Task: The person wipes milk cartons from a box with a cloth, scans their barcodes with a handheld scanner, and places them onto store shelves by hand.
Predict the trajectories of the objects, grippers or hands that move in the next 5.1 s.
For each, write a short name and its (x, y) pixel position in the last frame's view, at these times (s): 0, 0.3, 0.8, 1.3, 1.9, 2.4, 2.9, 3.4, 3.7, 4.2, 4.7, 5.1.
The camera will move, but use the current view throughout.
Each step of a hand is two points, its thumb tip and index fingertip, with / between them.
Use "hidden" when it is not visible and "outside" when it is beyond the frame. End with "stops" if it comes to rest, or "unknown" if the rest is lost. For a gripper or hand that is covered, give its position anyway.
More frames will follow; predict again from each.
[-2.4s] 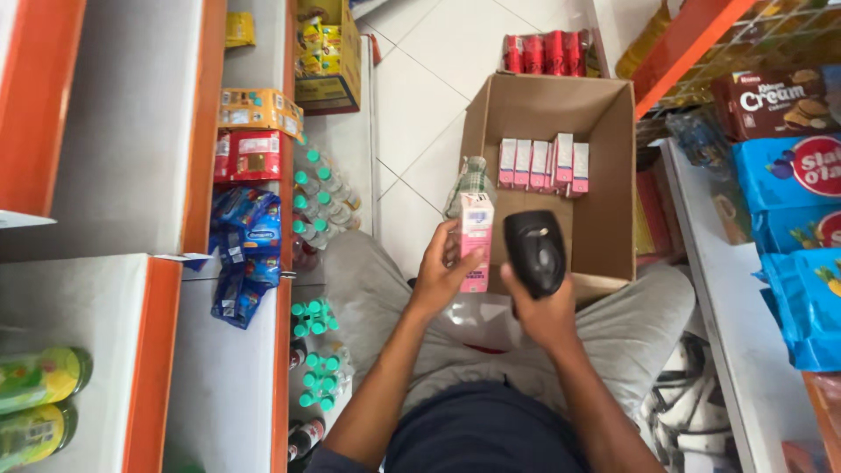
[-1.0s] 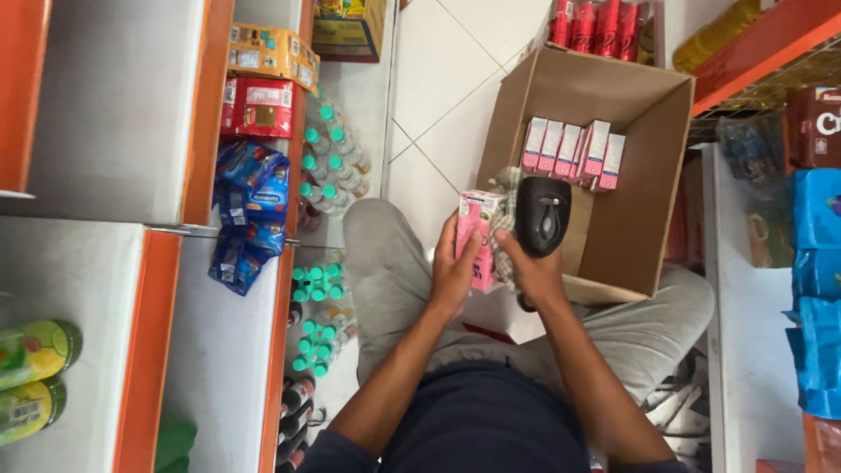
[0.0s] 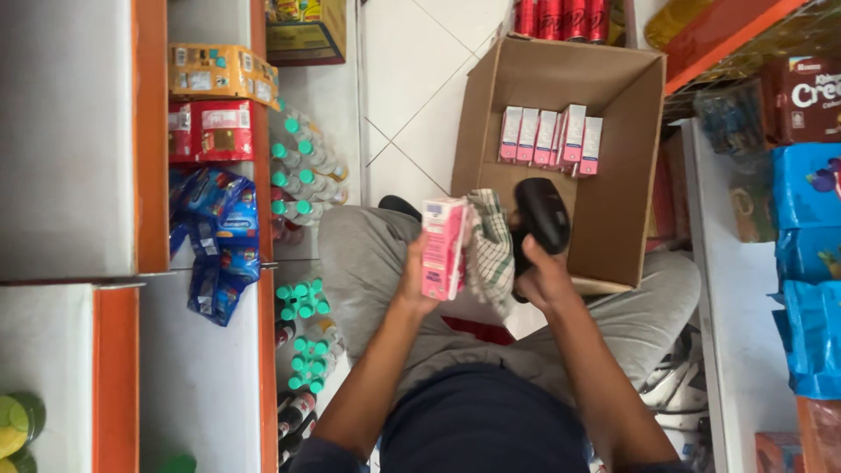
black handheld barcode scanner: (541, 217) (528, 228) (560, 183) (549, 195) (499, 171) (432, 198) (204, 57) outside outside outside outside outside
green checked cloth: (489, 250) (494, 248) (483, 222) (484, 209) (446, 192) stops
pink milk carton: (442, 248) (450, 249) (422, 214) (405, 226) (440, 244) (350, 228) (84, 57) outside outside outside outside outside
left hand: (423, 231)/(456, 232) (431, 234)/(457, 226) (406, 201)/(434, 200) (390, 212)/(413, 207) (448, 259)/(448, 215) (359, 234)/(308, 158) (19, 140)/outside (38, 126)/(15, 140) (31, 125)/(8, 142) (24, 121)/(2, 139) (26, 120)/(14, 145) (43, 121)/(28, 145)
right hand: (517, 240)/(513, 219) (504, 252)/(500, 237) (518, 199)/(532, 189) (520, 213)/(531, 205) (465, 208)/(470, 172) (403, 254)/(400, 205) (148, 137)/(154, 97) outside outside outside outside outside

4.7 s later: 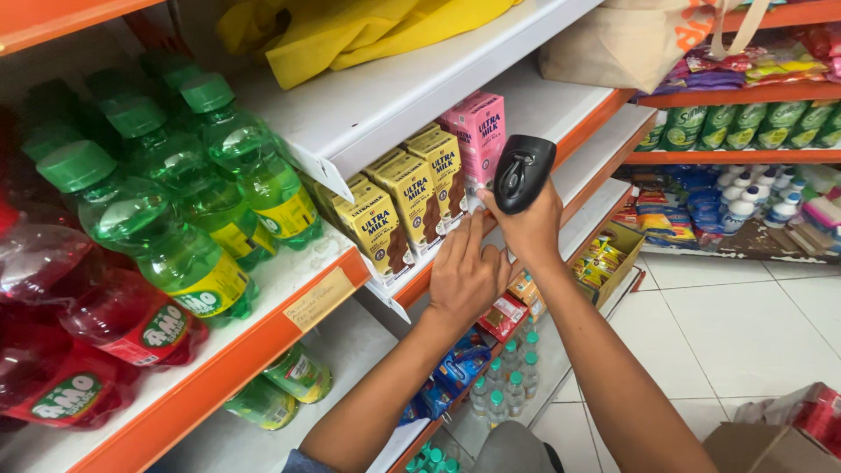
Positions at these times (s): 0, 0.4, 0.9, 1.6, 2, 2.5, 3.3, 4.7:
black handheld barcode scanner: (522, 173) (514, 169) (645, 321) outside outside outside outside outside
left hand: (502, 253)/(483, 255) (505, 256)/(485, 258) (598, 317)/(601, 289) outside outside outside outside outside
right hand: (479, 192)/(508, 180) (475, 189)/(506, 172) (593, 315)/(610, 303) outside outside outside/(692, 467) outside outside

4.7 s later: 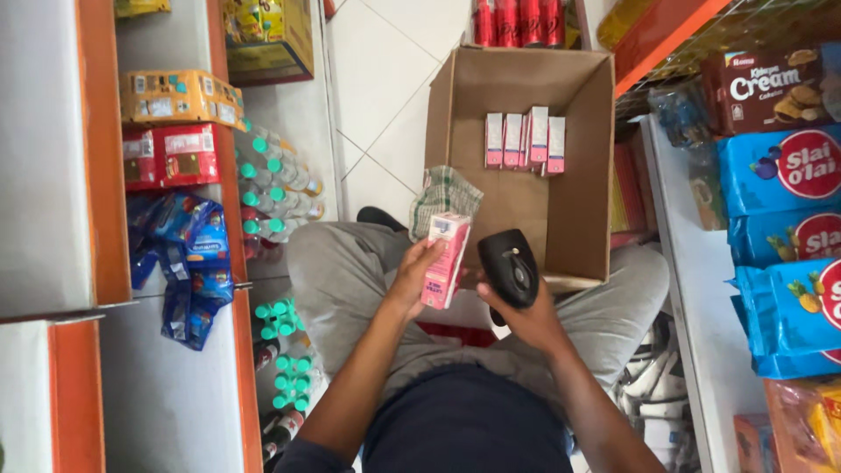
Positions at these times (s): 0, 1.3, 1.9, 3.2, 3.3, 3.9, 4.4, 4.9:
black handheld barcode scanner: (509, 267) (499, 210) (442, 212) (479, 217) (488, 202) (453, 218) (484, 187) (504, 158)
green checked cloth: (444, 196) (444, 196) (429, 195) (431, 228) (440, 205) (438, 194) stops
pink milk carton: (444, 260) (419, 251) (413, 247) (411, 243) (402, 240) (417, 244) (443, 249) (420, 190)
left hand: (442, 242)/(455, 240) (394, 228)/(404, 223) (383, 232)/(396, 224) (371, 229)/(384, 203) (359, 231)/(379, 212) (379, 233)/(399, 221) (447, 251)/(438, 212) (378, 228)/(327, 148)
right hand: (483, 290)/(489, 273) (465, 232)/(477, 228) (445, 243)/(454, 211) (455, 256)/(465, 227) (463, 236)/(479, 202) (437, 248)/(462, 206) (457, 229)/(457, 192) (470, 206)/(476, 159)

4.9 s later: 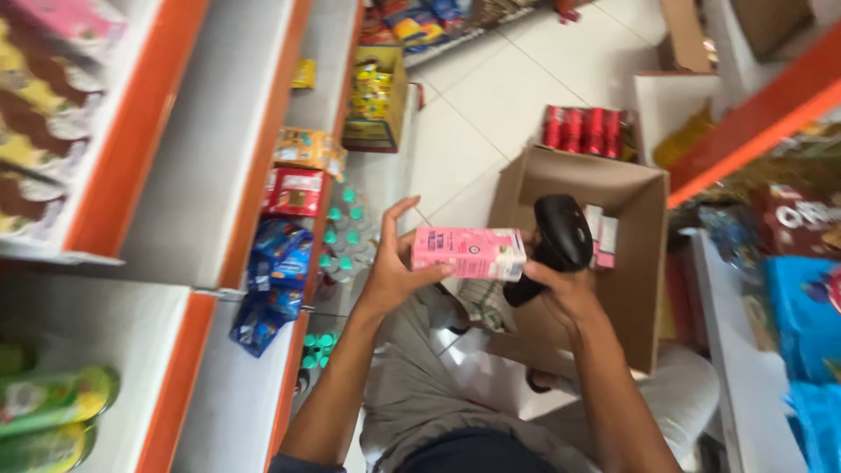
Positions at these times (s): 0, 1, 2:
black handheld barcode scanner: (561, 233) (216, 30) (112, 28)
pink milk carton: (468, 254) (149, 48) (30, 23)
left hand: (449, 269)/(416, 199) (219, 167)/(173, 134) (195, 141)/(162, 131)
right hand: (526, 268)/(535, 230) (164, 89)/(191, 52) (85, 87)/(104, 26)

